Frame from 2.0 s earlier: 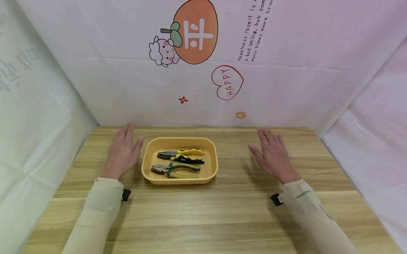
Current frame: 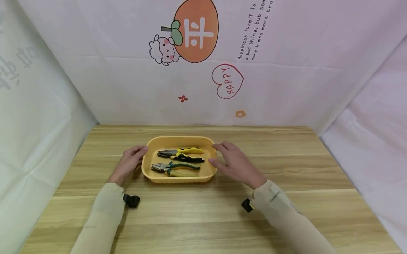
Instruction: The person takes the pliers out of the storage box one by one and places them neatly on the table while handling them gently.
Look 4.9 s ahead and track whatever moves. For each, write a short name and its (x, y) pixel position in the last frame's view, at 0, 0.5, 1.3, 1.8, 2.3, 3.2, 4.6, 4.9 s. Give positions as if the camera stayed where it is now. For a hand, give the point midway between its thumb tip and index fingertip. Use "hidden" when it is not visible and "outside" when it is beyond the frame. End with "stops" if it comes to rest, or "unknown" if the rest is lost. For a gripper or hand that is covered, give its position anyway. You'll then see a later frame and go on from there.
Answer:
green and yellow combination pliers: (173, 168) (173, 168) (173, 168) (173, 168) (173, 168) (173, 167) (175, 154) (178, 151)
right hand: (214, 154) (196, 160) (182, 166) (181, 168) (182, 171) (182, 173) (182, 158) (184, 155)

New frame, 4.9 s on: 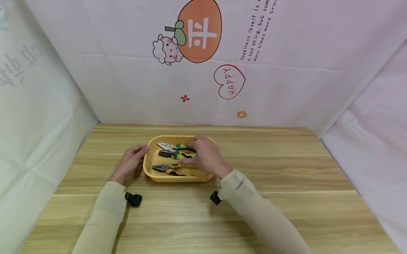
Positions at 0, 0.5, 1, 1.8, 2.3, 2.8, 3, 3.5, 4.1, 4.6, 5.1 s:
green and yellow combination pliers: (179, 150) (189, 148) (203, 146) (222, 145) (231, 145) (237, 149) (237, 150) (235, 155) (233, 158) stops
right hand: (185, 154) (194, 152) (208, 150) (226, 149) (236, 149) (240, 156) (242, 155) (238, 159) (236, 161) stops

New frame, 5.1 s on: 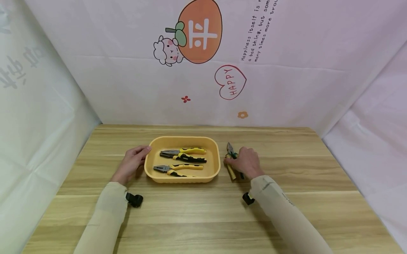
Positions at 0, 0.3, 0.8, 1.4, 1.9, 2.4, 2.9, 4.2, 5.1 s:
right hand: (235, 161) (235, 161) (233, 163) (234, 164) (238, 159) (239, 146) (237, 142) (196, 142) (193, 148)

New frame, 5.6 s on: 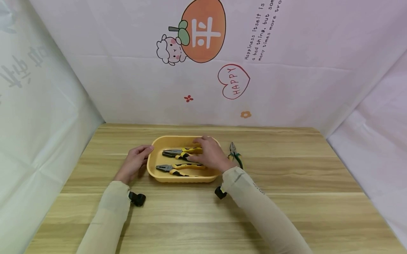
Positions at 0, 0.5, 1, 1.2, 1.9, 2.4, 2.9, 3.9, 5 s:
yellow and black needle-nose pliers: (184, 152) (184, 152) (185, 152) (185, 152) (185, 152) (185, 152) (185, 150) (181, 143) (215, 141)
right hand: (194, 150) (194, 151) (193, 152) (193, 153) (194, 153) (194, 154) (193, 151) (188, 145) (220, 143)

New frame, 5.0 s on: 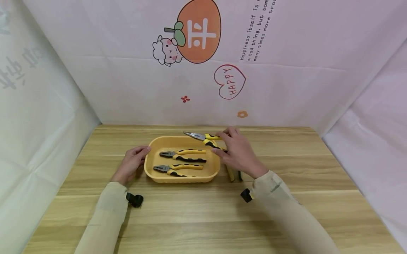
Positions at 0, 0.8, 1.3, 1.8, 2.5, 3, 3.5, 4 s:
yellow and black needle-nose pliers: (212, 140) (238, 143) (248, 144) (252, 143) (256, 145) (254, 153) (252, 158) (251, 160)
right hand: (217, 143) (244, 144) (254, 147) (258, 149) (260, 151) (257, 158) (256, 164) (255, 166)

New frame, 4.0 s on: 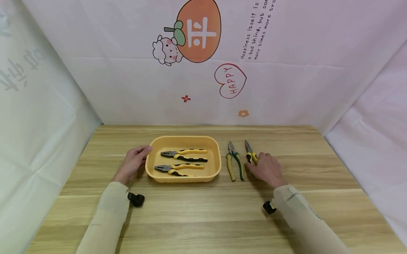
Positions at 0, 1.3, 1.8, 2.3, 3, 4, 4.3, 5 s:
right hand: (257, 165) (255, 164) (255, 165) (255, 167) (260, 154) (253, 145) (245, 145) (225, 146)

